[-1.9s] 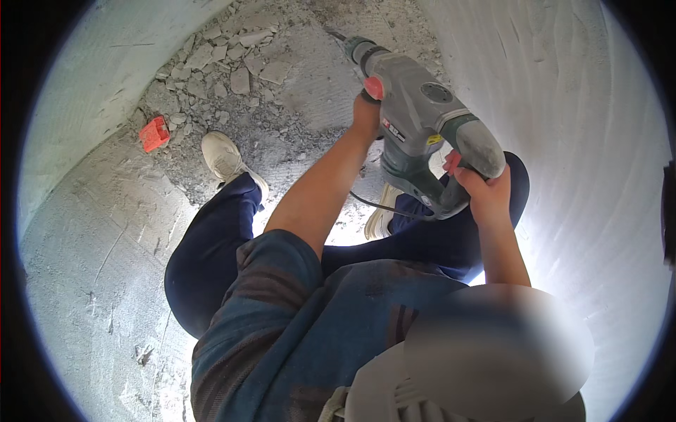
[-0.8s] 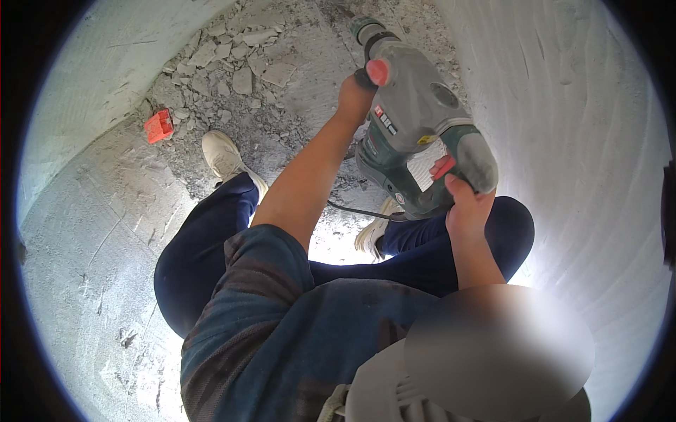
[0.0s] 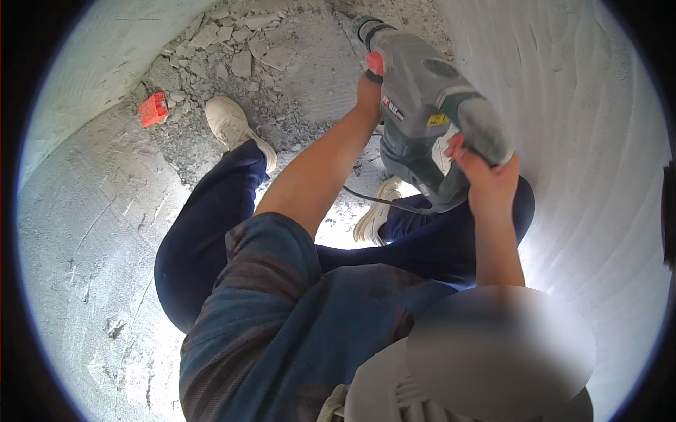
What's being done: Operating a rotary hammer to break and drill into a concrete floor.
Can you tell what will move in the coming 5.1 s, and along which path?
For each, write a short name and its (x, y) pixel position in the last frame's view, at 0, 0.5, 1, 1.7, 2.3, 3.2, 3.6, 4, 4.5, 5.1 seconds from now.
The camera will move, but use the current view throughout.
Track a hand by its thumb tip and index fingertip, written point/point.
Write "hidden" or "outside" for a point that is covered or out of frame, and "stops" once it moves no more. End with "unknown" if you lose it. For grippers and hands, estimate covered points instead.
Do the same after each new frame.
grey and green rotary hammer: (425, 103) (432, 105) (433, 106) (410, 79) (400, 101) (435, 122) (438, 93) (399, 99) (419, 126) (426, 92)
left hand: (382, 63)/(394, 62) (393, 66)/(409, 61) (394, 72)/(410, 64) (384, 47)/(402, 40) (370, 63)/(386, 59) (401, 80)/(412, 77) (398, 57)/(416, 57) (381, 60)/(398, 60) (390, 78)/(407, 79) (389, 53)/(407, 54)
right hand: (456, 152)/(458, 135) (461, 154)/(462, 132) (469, 153)/(467, 134) (417, 87)/(431, 77) (410, 143)/(420, 122) (463, 174)/(463, 159) (468, 109)/(469, 110) (416, 141)/(426, 123) (440, 181)/(445, 161) (464, 124)/(463, 113)

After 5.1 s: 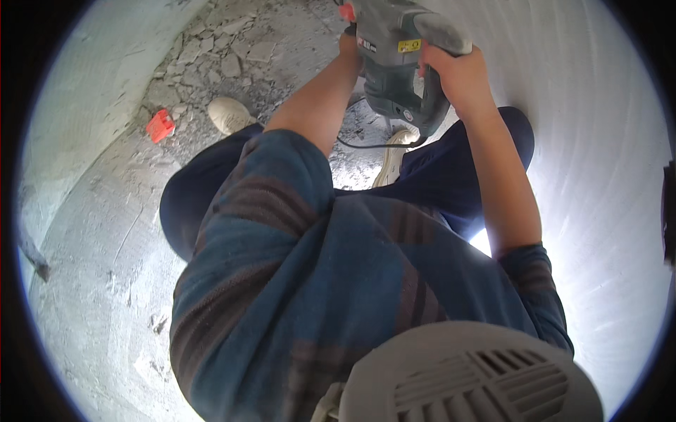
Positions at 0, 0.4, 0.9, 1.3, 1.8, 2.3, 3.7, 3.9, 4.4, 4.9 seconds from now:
grey and green rotary hammer: (397, 47) (414, 77) (409, 47) (418, 42) (413, 26) (400, 62) (401, 87) (417, 91) (426, 68) (431, 50)
left hand: (360, 22)/(377, 19) (376, 47)/(391, 43) (376, 24)/(393, 22) (373, 18)/(390, 16) (370, 11)/(389, 9) (363, 33)/(379, 34) (367, 61)/(366, 47) (382, 62)/(385, 55) (385, 38)/(405, 36) (400, 28)/(411, 25)
right hand: (423, 62)/(424, 55) (444, 112)/(444, 93) (417, 31)/(421, 37) outside/(434, 10) outside (419, 79)/(421, 75) (416, 126)/(416, 117) (437, 136)/(435, 124) (451, 100)/(452, 88) (462, 66)/(461, 58)

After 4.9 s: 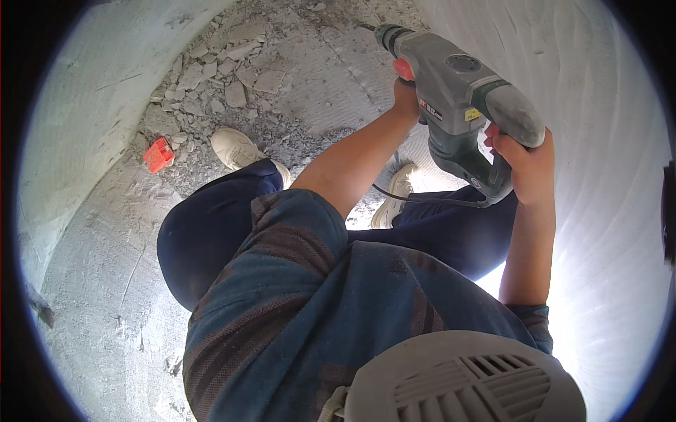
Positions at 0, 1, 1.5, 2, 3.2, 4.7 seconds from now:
grey and green rotary hammer: (454, 99) (493, 41) (492, 15) (486, 25) (426, 102) (466, 27)
left hand: (418, 65)/(427, 61) (428, 21)/(443, 29) (437, 4)/(442, 9) outside (396, 59)/(402, 57) outside
right hand: (496, 136)/(493, 123) (546, 31)/(524, 23) unknown

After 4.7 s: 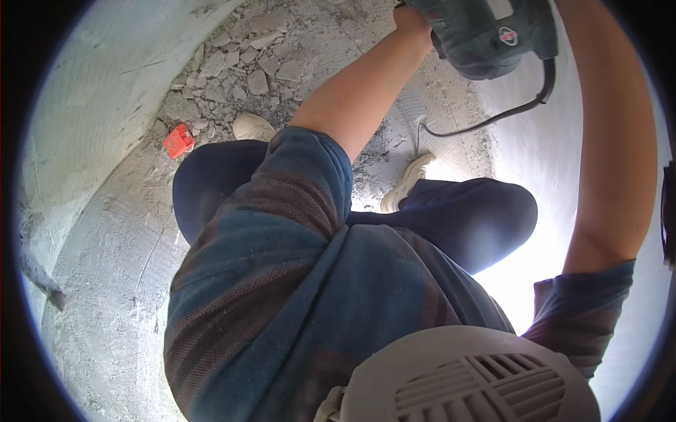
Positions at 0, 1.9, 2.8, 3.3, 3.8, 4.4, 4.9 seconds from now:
grey and green rotary hammer: (481, 23) (513, 32) (494, 33) (449, 116) (463, 107) (487, 73) (470, 88)
left hand: outside outside outside (407, 68)/(425, 65) (424, 69)/(431, 67) (441, 50)/(445, 49) (429, 36)/(443, 40)

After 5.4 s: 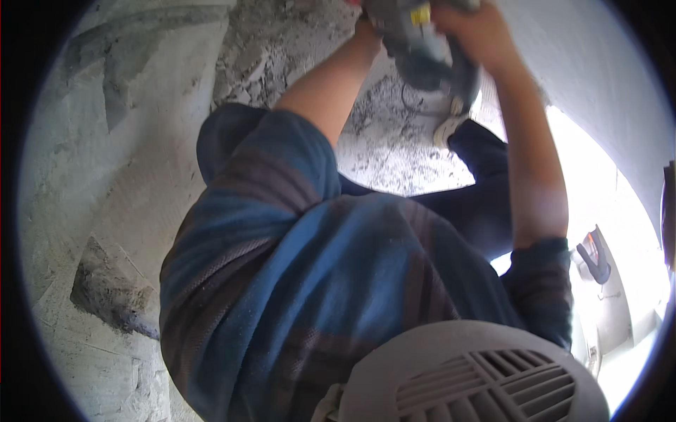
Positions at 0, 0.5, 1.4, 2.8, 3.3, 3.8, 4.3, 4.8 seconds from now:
grey and green rotary hammer: (418, 32) (401, 65) (398, 67) (425, 33) (426, 27) (410, 55) (405, 71) (414, 67)
left hand: outside (373, 30)/(385, 31) (378, 37)/(393, 38) outside outside (378, 22)/(391, 21) (374, 40)/(379, 38) (377, 36)/(387, 34)
right hand: (433, 13)/(437, 13) (417, 94)/(420, 84) (420, 105)/(423, 85) outside outside (436, 57)/(438, 56) (428, 104)/(429, 94) (440, 102)/(440, 87)

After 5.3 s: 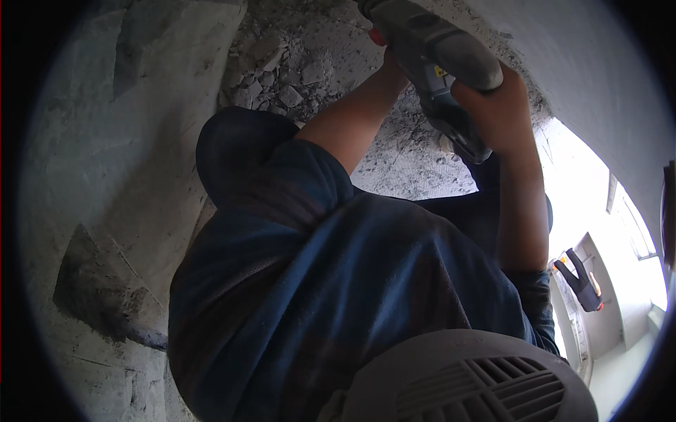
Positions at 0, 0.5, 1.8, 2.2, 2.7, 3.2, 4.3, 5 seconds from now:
grey and green rotary hammer: (431, 61) (458, 27) (407, 77) (401, 66) (405, 101) (403, 106) (447, 85) (481, 23)
left hand: (407, 25)/(421, 23) (412, 2)/(419, 1) (393, 49)/(409, 51) (381, 33)/(398, 35) (375, 62)/(393, 60) (378, 71)/(396, 71) (406, 48)/(422, 52) outside
right hand: (458, 86)/(465, 63) outside (422, 123)/(436, 103) (414, 108)/(426, 89) (420, 156)/(429, 139) (417, 162)/(427, 144) (479, 131)/(476, 114) outside

